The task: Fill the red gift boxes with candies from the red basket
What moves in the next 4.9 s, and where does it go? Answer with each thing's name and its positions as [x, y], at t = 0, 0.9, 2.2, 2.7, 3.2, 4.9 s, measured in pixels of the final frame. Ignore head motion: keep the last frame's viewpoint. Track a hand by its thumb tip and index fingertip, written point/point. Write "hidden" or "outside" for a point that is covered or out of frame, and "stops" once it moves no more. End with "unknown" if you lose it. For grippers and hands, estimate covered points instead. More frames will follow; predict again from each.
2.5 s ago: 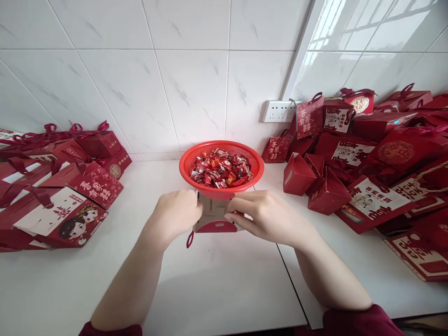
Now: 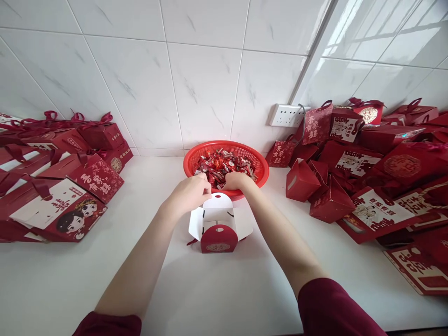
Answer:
red and white candy packet: hidden [226, 183] [229, 185] [232, 185] [224, 219] hidden
left hand: [211, 195]/[207, 201] [220, 181]/[214, 178] [232, 199]/[229, 201] [225, 200]/[227, 199] [217, 208]/[213, 206] [218, 165]/[210, 180]
right hand: [220, 191]/[228, 188] [222, 194]/[221, 188] [237, 188]/[237, 188] [238, 187]/[233, 185] [239, 200]/[229, 203] [244, 164]/[235, 167]

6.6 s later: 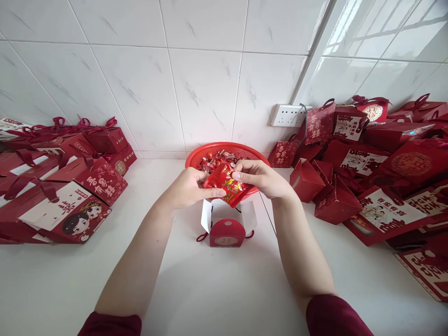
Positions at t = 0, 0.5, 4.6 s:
left hand: [226, 193]/[220, 193] [226, 193]/[219, 194] [233, 267]/[242, 265]
right hand: [234, 175]/[239, 181] [233, 176]/[238, 182] [237, 185]/[235, 191]

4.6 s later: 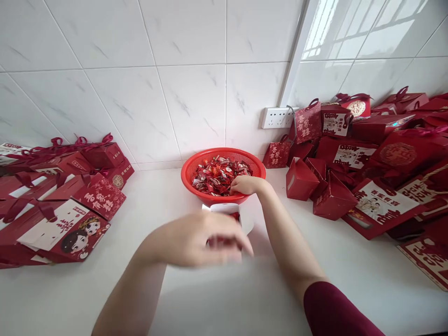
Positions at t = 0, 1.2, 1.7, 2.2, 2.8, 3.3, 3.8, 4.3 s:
small red and white wrapped candy: hidden hidden [204, 184] [207, 186] hidden hidden [234, 243] hidden
left hand: [227, 273]/[238, 270] [217, 199]/[213, 204] [216, 199]/[211, 205] [216, 198]/[213, 204] [226, 224]/[232, 224] unknown
right hand: [233, 190]/[232, 196] [219, 194]/[221, 191] [214, 183]/[209, 179] [213, 193]/[204, 185] [216, 193]/[213, 194] [218, 192]/[216, 195] [218, 193]/[217, 196] [220, 193]/[223, 198]

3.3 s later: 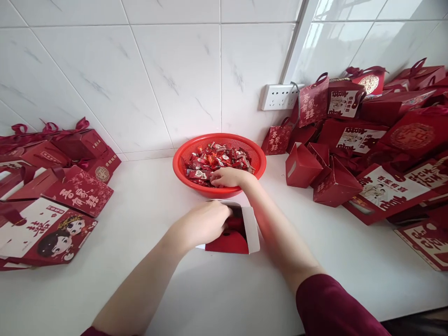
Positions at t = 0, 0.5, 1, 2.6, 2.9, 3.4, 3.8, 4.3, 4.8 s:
small red gift box with round gold emblem: [226, 234] [225, 238] [225, 238] [228, 257] [229, 258] [231, 252] [234, 251] [193, 248] [140, 186]
right hand: [213, 184]/[212, 187] [213, 184]/[212, 187] [215, 184]/[219, 190] [246, 243]/[243, 243] [252, 268]/[253, 260] [243, 234]/[255, 229] [243, 234]/[255, 230] [245, 230]/[245, 222] [228, 229]/[227, 223]

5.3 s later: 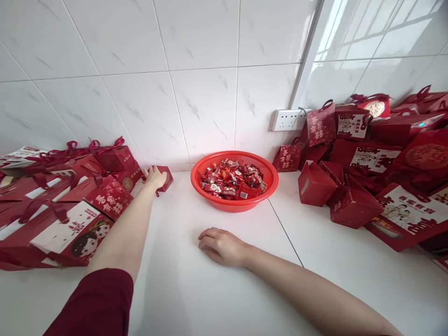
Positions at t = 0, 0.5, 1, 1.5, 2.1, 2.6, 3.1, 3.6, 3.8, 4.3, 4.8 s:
small red gift box with round gold emblem: [162, 178] [162, 173] [150, 170] stops
red floral gift box: [355, 205] [355, 205] [355, 205] [355, 205] [355, 205] [348, 203] [314, 183] [231, 251] [234, 242] [235, 242] [233, 251]
left hand: [165, 173]/[160, 169] [169, 170]/[164, 166] [160, 172]/[155, 163] [189, 163]/[175, 143] [255, 253]/[265, 234] [255, 254]/[263, 235] [252, 218]/[248, 230] [237, 223]/[229, 236] [237, 215]/[239, 224] [242, 230]/[229, 244] [240, 231]/[220, 249]
right hand: [208, 252]/[200, 253] [208, 248]/[201, 248] [208, 246]/[200, 247] [206, 245]/[200, 245] [362, 180]/[360, 179] [362, 188]/[365, 188] [347, 172]/[339, 171] [226, 254]/[229, 258] [242, 225]/[238, 234] [258, 224]/[253, 230] [248, 231]/[244, 235]

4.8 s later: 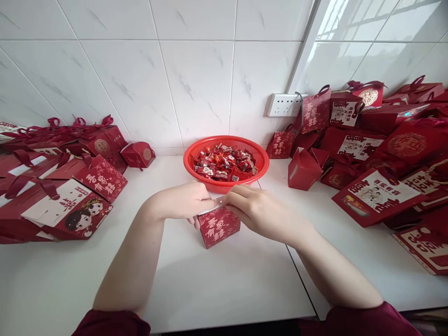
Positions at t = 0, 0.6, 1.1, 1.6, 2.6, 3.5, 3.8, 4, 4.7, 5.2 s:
red floral gift box: [218, 224] [222, 228] [229, 223] [231, 216] [229, 216] [230, 219] [228, 212] [229, 217] stops
small red wrapped candy: hidden hidden hidden [208, 170] [217, 147] hidden hidden hidden hidden hidden
left hand: [225, 205]/[206, 221] [226, 218]/[217, 224] [220, 211]/[231, 191] [207, 163]/[208, 163] [222, 157]/[220, 143] [222, 189]/[228, 190] [223, 201]/[229, 176] [230, 197]/[236, 187] [231, 198]/[234, 204] [231, 198]/[220, 203]
right hand: [233, 205]/[229, 210] [242, 220]/[228, 213] [249, 221]/[247, 224] [246, 210]/[252, 210] [245, 210]/[251, 208] [243, 208]/[245, 209] [246, 192]/[239, 195] [247, 150]/[245, 153] [217, 165]/[216, 162] [230, 156]/[233, 158]

